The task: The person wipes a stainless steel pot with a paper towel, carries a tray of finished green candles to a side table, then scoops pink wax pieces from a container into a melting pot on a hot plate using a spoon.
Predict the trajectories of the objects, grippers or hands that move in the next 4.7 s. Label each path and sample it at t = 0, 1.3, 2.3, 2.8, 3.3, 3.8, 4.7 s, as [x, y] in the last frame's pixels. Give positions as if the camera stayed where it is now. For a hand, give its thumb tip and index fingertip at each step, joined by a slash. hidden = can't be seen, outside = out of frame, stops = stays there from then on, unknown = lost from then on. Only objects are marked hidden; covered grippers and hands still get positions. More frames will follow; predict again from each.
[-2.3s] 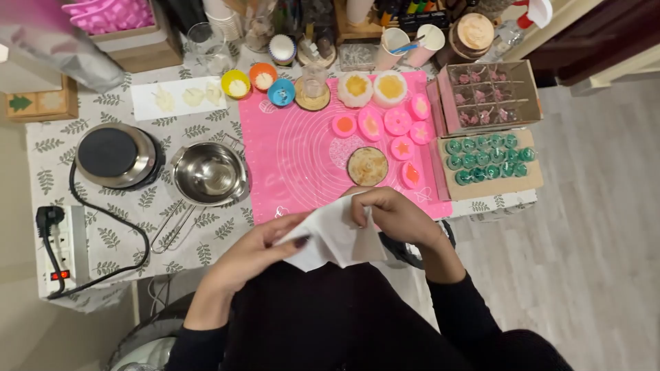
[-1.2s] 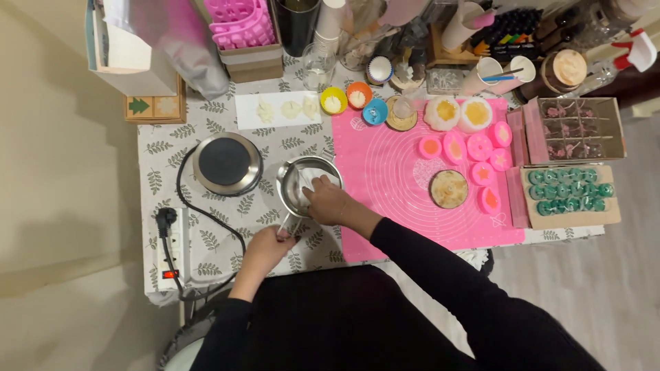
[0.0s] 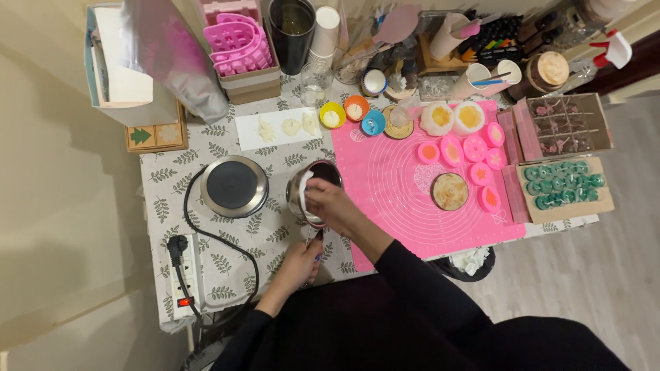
white paper towel: [304, 192] [336, 219] [349, 193] [361, 204] [349, 204] [357, 197] [344, 205]
stainless steel melting pot: [315, 193] [341, 198] [357, 196] [360, 207] [365, 226] [359, 204] [349, 201]
left hand: [320, 238]/[320, 256] [330, 253]/[322, 268] [347, 248]/[342, 263] [344, 260]/[339, 274] [342, 270]/[329, 281] [335, 255]/[321, 264] [333, 250]/[320, 269]
right hand: [310, 194]/[303, 189] [340, 233]/[334, 232] [356, 186]/[347, 181] [376, 222]/[374, 219] [373, 212]/[363, 200] [374, 211]/[369, 204] [346, 198]/[349, 197]

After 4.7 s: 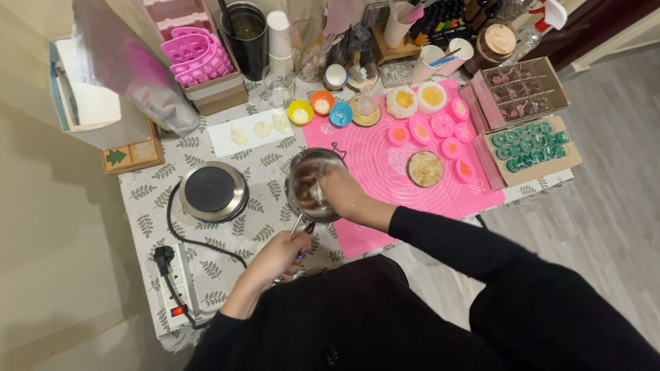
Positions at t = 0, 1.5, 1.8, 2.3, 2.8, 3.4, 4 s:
white paper towel: [318, 193] [296, 200] [291, 172] [302, 170] [305, 194] [289, 176] [324, 163]
stainless steel melting pot: [318, 184] [304, 173] [302, 168] [311, 169] [316, 170] [299, 162] [329, 180]
left hand: [309, 233]/[299, 253] [307, 224]/[300, 243] [302, 219]/[299, 238] [314, 220]/[308, 241] [316, 222]/[311, 241] [289, 206]/[305, 237] [297, 211]/[296, 250]
right hand: [318, 185]/[321, 184] [287, 192]/[280, 183] [297, 182]/[292, 165] [307, 170]/[308, 169] [298, 176]/[298, 174] [294, 176]/[283, 171] [349, 176]/[343, 171]

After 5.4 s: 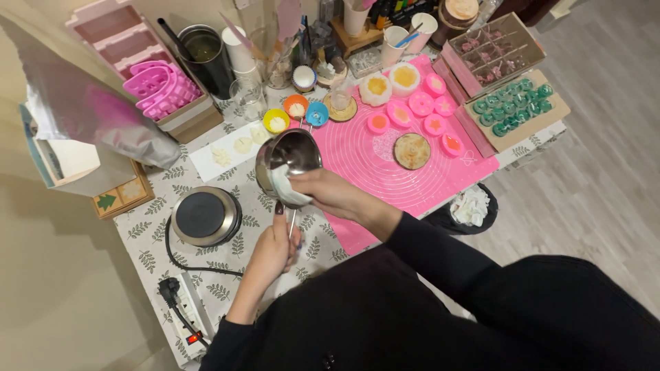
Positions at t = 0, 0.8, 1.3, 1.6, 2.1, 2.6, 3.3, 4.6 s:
white paper towel: [285, 185] [278, 178] [379, 145] [428, 147] [452, 151] [449, 147] [435, 121] [312, 147]
stainless steel melting pot: [289, 167] [281, 152] [353, 166] [391, 152] [417, 159] [413, 154] [409, 130] [287, 201]
left hand: [278, 212]/[296, 246] [276, 197]/[296, 232] [348, 191]/[346, 230] [400, 168]/[400, 204] [438, 171]/[433, 208] [432, 168]/[431, 203] [441, 153]/[456, 185] [288, 253]/[323, 283]
right hand: [292, 185]/[282, 188] [284, 183]/[279, 182] [402, 161]/[397, 159] [442, 169]/[436, 166] [469, 169]/[458, 166] [465, 170]/[452, 160] [442, 123]/[438, 113] [330, 166]/[318, 158]

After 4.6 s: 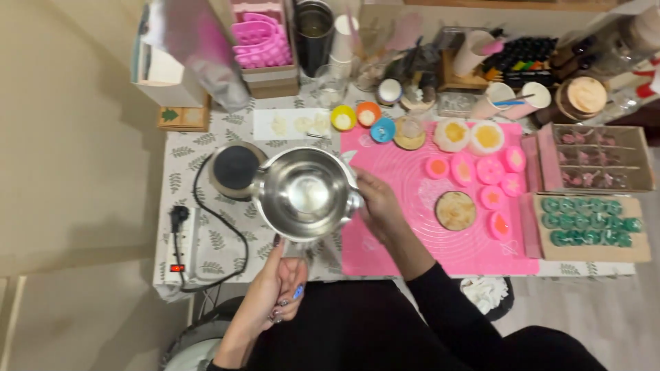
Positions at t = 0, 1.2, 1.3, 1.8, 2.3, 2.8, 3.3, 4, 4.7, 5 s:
white paper towel: [349, 158] [333, 232] [333, 231] [345, 220] [389, 215] [450, 207] [489, 207] [448, 211] [388, 215] [383, 190]
stainless steel melting pot: [304, 194] [223, 158] stops
left hand: [274, 240]/[290, 285] [204, 190]/[219, 220] [203, 192]/[221, 221] [179, 214]/[163, 199] [364, 206]/[366, 196] [462, 204]/[460, 200] [504, 202]/[504, 196] [450, 209]/[453, 199] [385, 203]/[386, 196] [377, 185]/[379, 180]
right hand: [355, 182]/[349, 169] [334, 221]/[330, 217] [332, 219]/[328, 215] [351, 215]/[346, 208] [405, 207]/[396, 197] [490, 211]/[478, 196] [549, 210]/[540, 205] [501, 207]/[490, 191] [421, 209]/[416, 203] [420, 198]/[418, 195]

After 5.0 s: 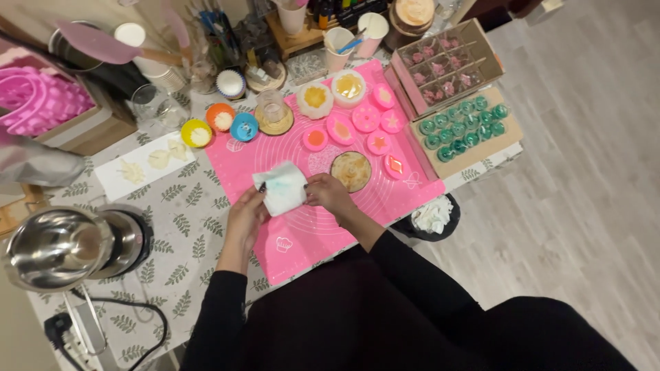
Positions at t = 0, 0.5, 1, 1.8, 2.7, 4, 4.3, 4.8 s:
white paper towel: [280, 189] [273, 160] [286, 154] stops
cardboard tray of green candles: [465, 131] [465, 131] [465, 131] [466, 129] [498, 126] [634, 124] [589, 113] [527, 87]
left hand: [263, 193]/[265, 184] [281, 172]/[263, 160] [413, 148]/[406, 140] [424, 143]/[417, 140] [448, 140]/[441, 129] [585, 127]/[575, 130] [547, 118]/[536, 120] [493, 99]/[486, 102]
right hand: [309, 186]/[308, 183] [421, 197]/[413, 194] [527, 128]/[519, 126] [510, 122]/[499, 120] [546, 125]/[535, 123] outside/[653, 125] [619, 109]/[610, 105] [550, 89]/[543, 89]

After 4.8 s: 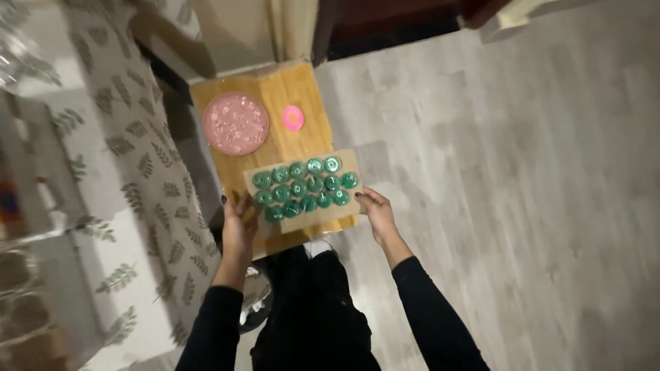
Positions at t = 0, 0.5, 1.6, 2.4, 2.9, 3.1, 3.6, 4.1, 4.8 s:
cardboard tray of green candles: [304, 191] [302, 178] [291, 180] [273, 169] [273, 169] [273, 169] [273, 169] hidden hidden
left hand: [227, 200]/[247, 192] [241, 186]/[262, 183] [244, 183]/[253, 188] [306, 205]/[283, 198] outside/[155, 348] outside outside outside outside
right hand: [359, 198]/[355, 193] [340, 182]/[340, 179] [326, 185]/[327, 180] [352, 222]/[347, 218] [318, 276]/[310, 277] [296, 329]/[288, 322] outside outside outside

